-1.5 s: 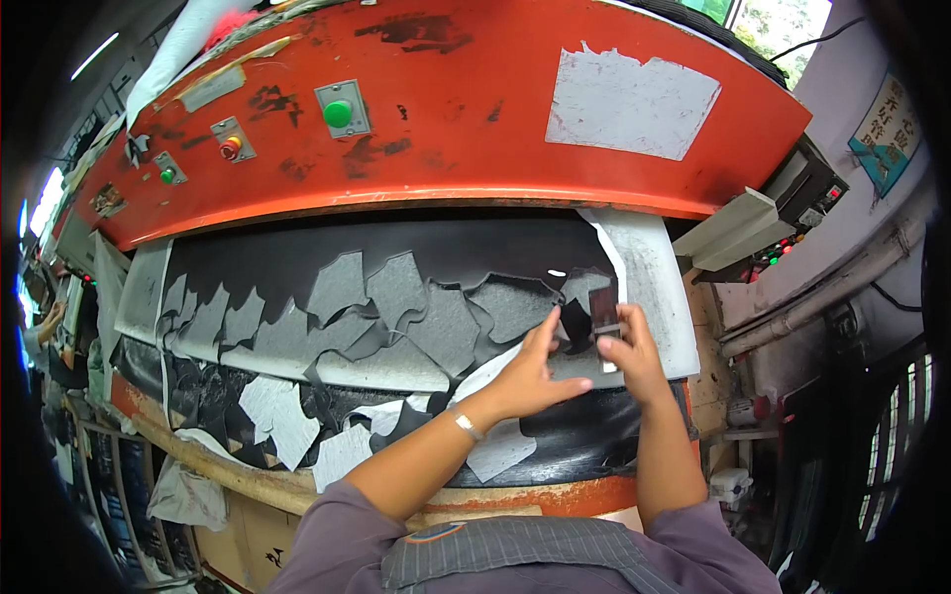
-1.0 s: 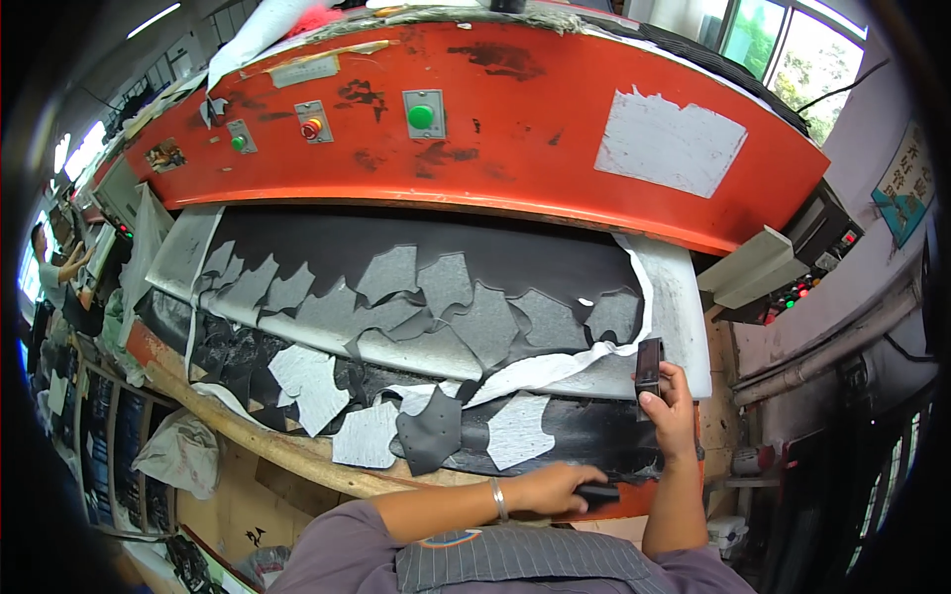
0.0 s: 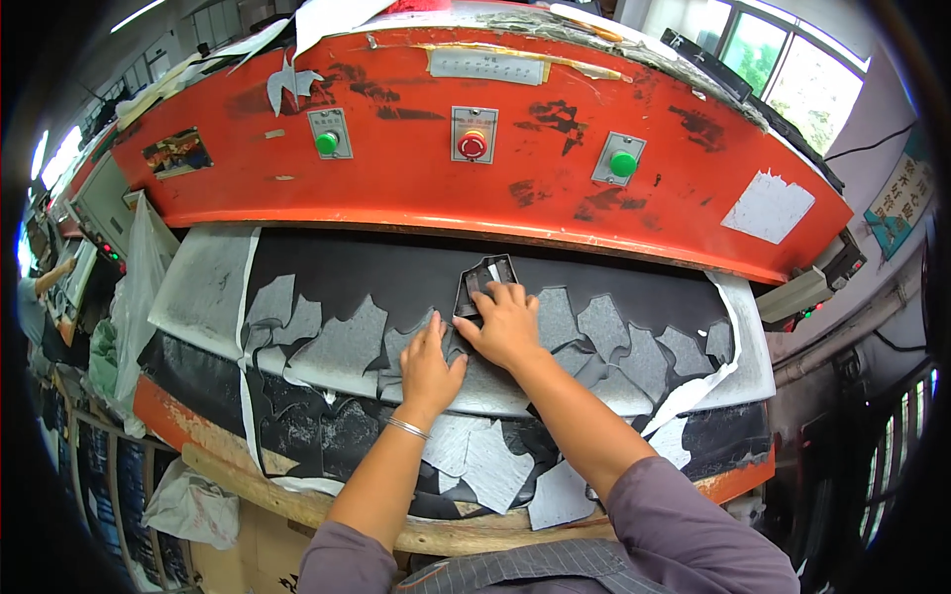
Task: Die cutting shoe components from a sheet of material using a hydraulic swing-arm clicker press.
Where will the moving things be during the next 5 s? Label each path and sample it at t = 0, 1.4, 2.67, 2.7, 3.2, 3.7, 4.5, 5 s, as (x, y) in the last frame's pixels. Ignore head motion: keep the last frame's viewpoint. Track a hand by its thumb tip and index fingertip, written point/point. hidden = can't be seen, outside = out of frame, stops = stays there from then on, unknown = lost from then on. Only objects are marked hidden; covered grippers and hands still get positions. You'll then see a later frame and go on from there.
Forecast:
steel cutting die: (484, 285) (485, 289) (483, 302) (481, 305) hidden hidden (478, 286) (415, 257)
sliding press table with cutting board: (464, 394) (464, 394) (464, 394) (464, 394) (464, 394) (444, 368) (394, 381) (394, 381)
white-backed cut shoe piece: hidden hidden hidden hidden hidden hidden (447, 314) (464, 513)
left hand: (462, 361)/(432, 313) (467, 347)/(432, 302) (444, 345)/(418, 297) (443, 344)/(415, 298) (269, 275)/(265, 304) (386, 520)/(384, 518) (440, 339)/(445, 285) (426, 516)/(462, 478)
right hand: (464, 322)/(479, 292) (510, 345)/(540, 302) (509, 342)/(545, 301) (511, 340)/(547, 303) (675, 243)/(741, 216) (424, 540)/(431, 515) (448, 307)/(487, 288) (382, 289)/(415, 265)

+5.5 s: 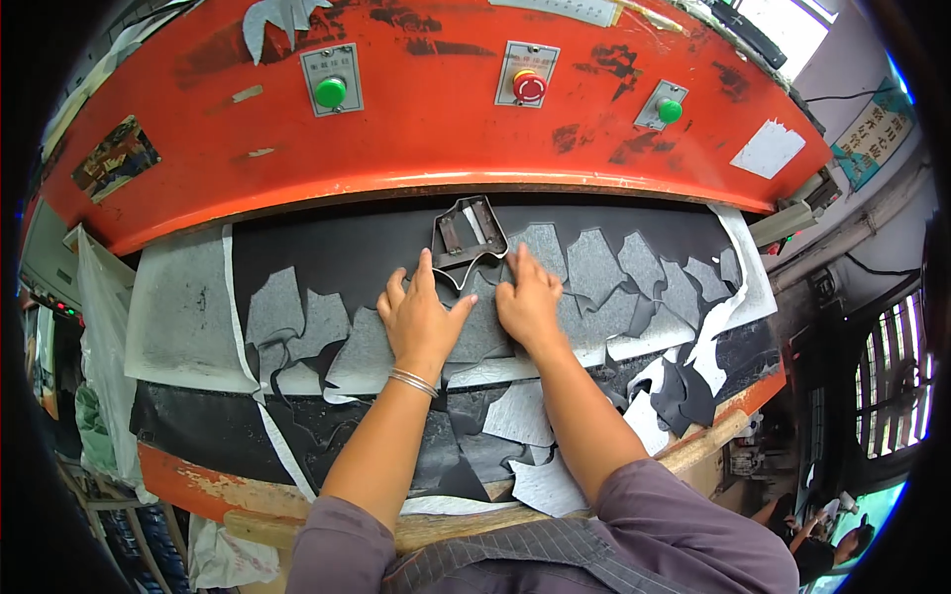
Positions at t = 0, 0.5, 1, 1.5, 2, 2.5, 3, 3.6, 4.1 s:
steel cutting die: (468, 238) (464, 247) (464, 261) (464, 279) (464, 301) (469, 275) (404, 257) (391, 250) (387, 254)
white-backed cut shoe piece: hidden hidden hidden hidden hidden (458, 306) (534, 433) (526, 439) (526, 439)
left hand: (467, 301)/(423, 254) (461, 301)/(420, 260) (286, 217)/(286, 241) (486, 546)/(480, 536) (478, 532)/(470, 529) (475, 328)/(433, 274) (519, 475)/(520, 438) (397, 304)/(349, 266) (391, 310)/(343, 267)
right hand: (508, 283)/(527, 247) (501, 294)/(515, 250) (780, 168)/(812, 166) (499, 553)/(491, 531) (505, 534)/(494, 500) (456, 309)/(477, 256) (378, 303)/(405, 247) (441, 286)/(449, 247) (435, 294)/(444, 246)

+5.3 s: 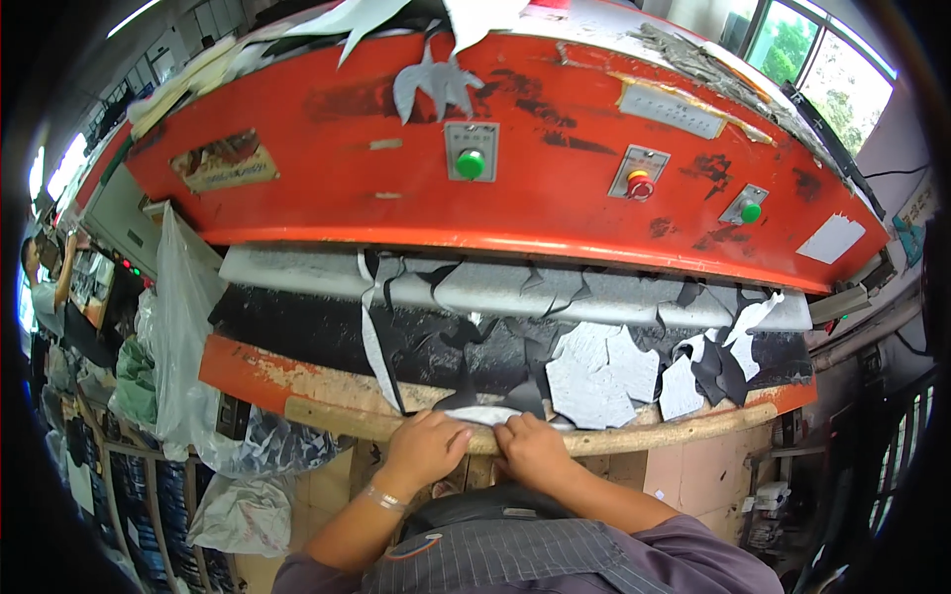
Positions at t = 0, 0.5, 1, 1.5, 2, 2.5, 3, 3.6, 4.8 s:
steel cutting die: hidden (487, 212) (489, 204) (450, 193) (432, 192) (448, 192) (446, 193) (448, 188) hidden
sliding press table with cutting board: (513, 330) (490, 322) (475, 324) (475, 324) (475, 324) (475, 324) (475, 324) (475, 324) (490, 332)
black cut shoe piece: hidden hidden (492, 242) (543, 370) (529, 352) stops
left hand: (469, 435)/(463, 432) (460, 429)/(452, 428) (487, 246)/(471, 211) (519, 344)/(519, 337) (426, 234)/(425, 233) (425, 241)/(429, 217) (421, 228)/(415, 196) (419, 225)/(417, 195) (414, 428)/(407, 431)
right hand: (499, 460)/(502, 436) (479, 340)/(490, 312) (482, 222)/(500, 205) (445, 231)/(454, 196) (475, 197)/(447, 199) (480, 201)/(477, 171) (467, 230)/(485, 198) (467, 227)/(485, 194) (669, 187)/(672, 173)

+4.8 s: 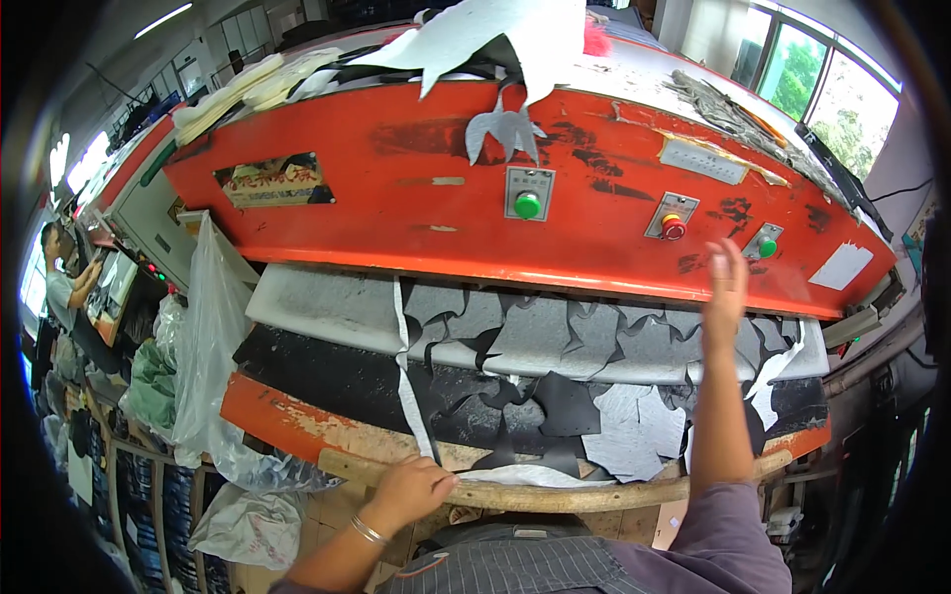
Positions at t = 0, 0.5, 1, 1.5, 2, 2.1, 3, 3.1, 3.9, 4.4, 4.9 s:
steel cutting die: hidden (479, 263) (495, 242) (486, 285) (427, 236) (422, 235) (427, 228) (426, 228) hidden hidden hidden
black cut shoe piece: hidden hidden (499, 268) (504, 325) (481, 444) stops
left hand: (457, 479)/(448, 480) (451, 476)/(446, 477) (477, 284)/(475, 268) (494, 295)/(496, 289) (435, 358)/(441, 336) (414, 304)/(400, 271) (422, 276)/(403, 253) (423, 275)/(404, 253) (577, 252)/(573, 241) (475, 401)/(461, 410) (433, 475)/(427, 478)
right hand: (720, 257)/(722, 239) (492, 275)/(512, 255) (495, 255)/(504, 236) (519, 279)/(505, 287) (470, 273)/(465, 259) (464, 266)/(455, 257) (459, 263)/(467, 229) (457, 261)/(466, 226) (798, 222)/(799, 221) (817, 274)/(823, 264) (426, 346)/(430, 316)

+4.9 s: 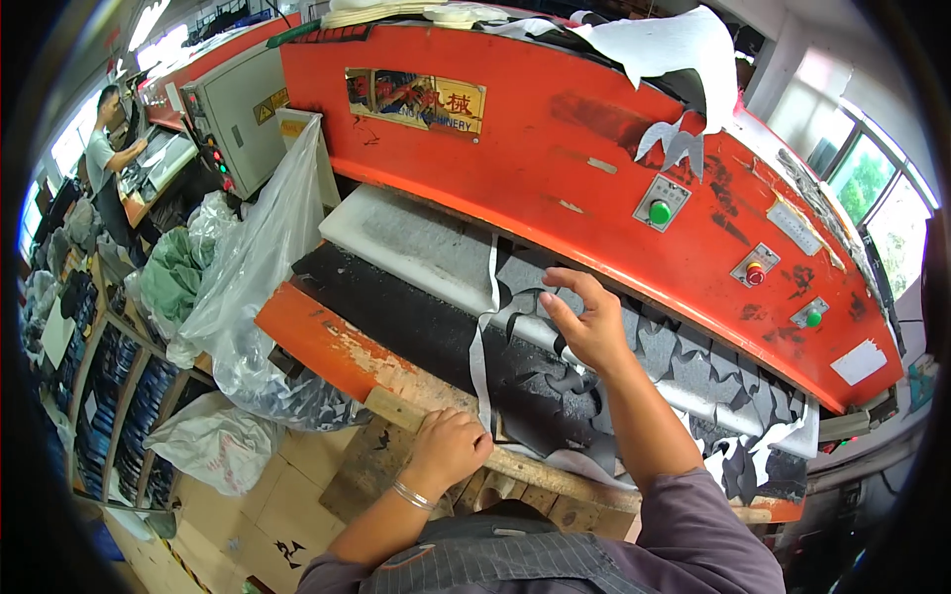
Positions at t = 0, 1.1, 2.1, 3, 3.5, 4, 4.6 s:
steel cutting die: hidden (609, 311) (835, 432) (824, 445) stops
sliding press table with cutting board: (550, 364) (619, 364) stops
black cut shoe piece: (741, 472) (741, 472) (741, 472) (753, 461) (738, 453) (723, 447) (767, 461)
black cut shoe piece: (612, 409) (612, 409) (612, 409) (612, 409) (612, 409) (612, 409) (606, 383)
black cut shoe piece: hidden (551, 323) (460, 348) (449, 384) (509, 384) (548, 358) (594, 381)
left hand: (488, 437)/(479, 439) (558, 333)/(560, 303) (468, 350)/(454, 330) (440, 370)/(436, 361) (494, 376)/(485, 372) (550, 362)/(550, 313) (595, 390)/(587, 345)
right hand: (548, 301)/(556, 275) (583, 318)/(573, 297) (745, 440)/(766, 427) (746, 464)/(761, 446) (729, 455)/(740, 454) (716, 448)/(727, 440) (756, 463)/(766, 462)

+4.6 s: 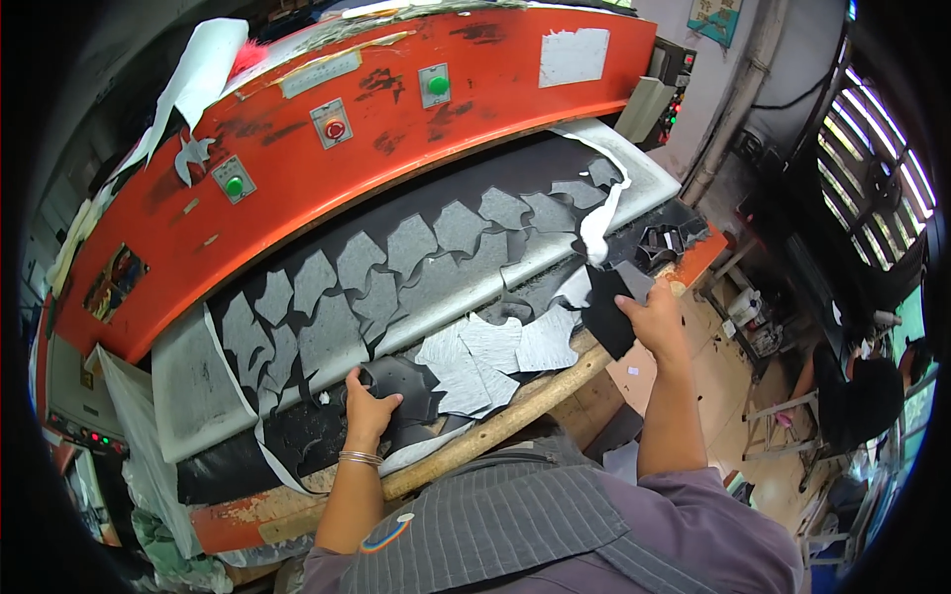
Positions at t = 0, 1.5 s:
black cut shoe piece: (611, 309) (510, 334)
black cut shoe piece: (404, 380) (406, 344)
black cut shoe piece: (391, 392) (397, 346)
left hand: (396, 399)/(356, 373) (397, 356)/(396, 335)
right hand: (621, 299)/(636, 284) (512, 326)/(528, 312)

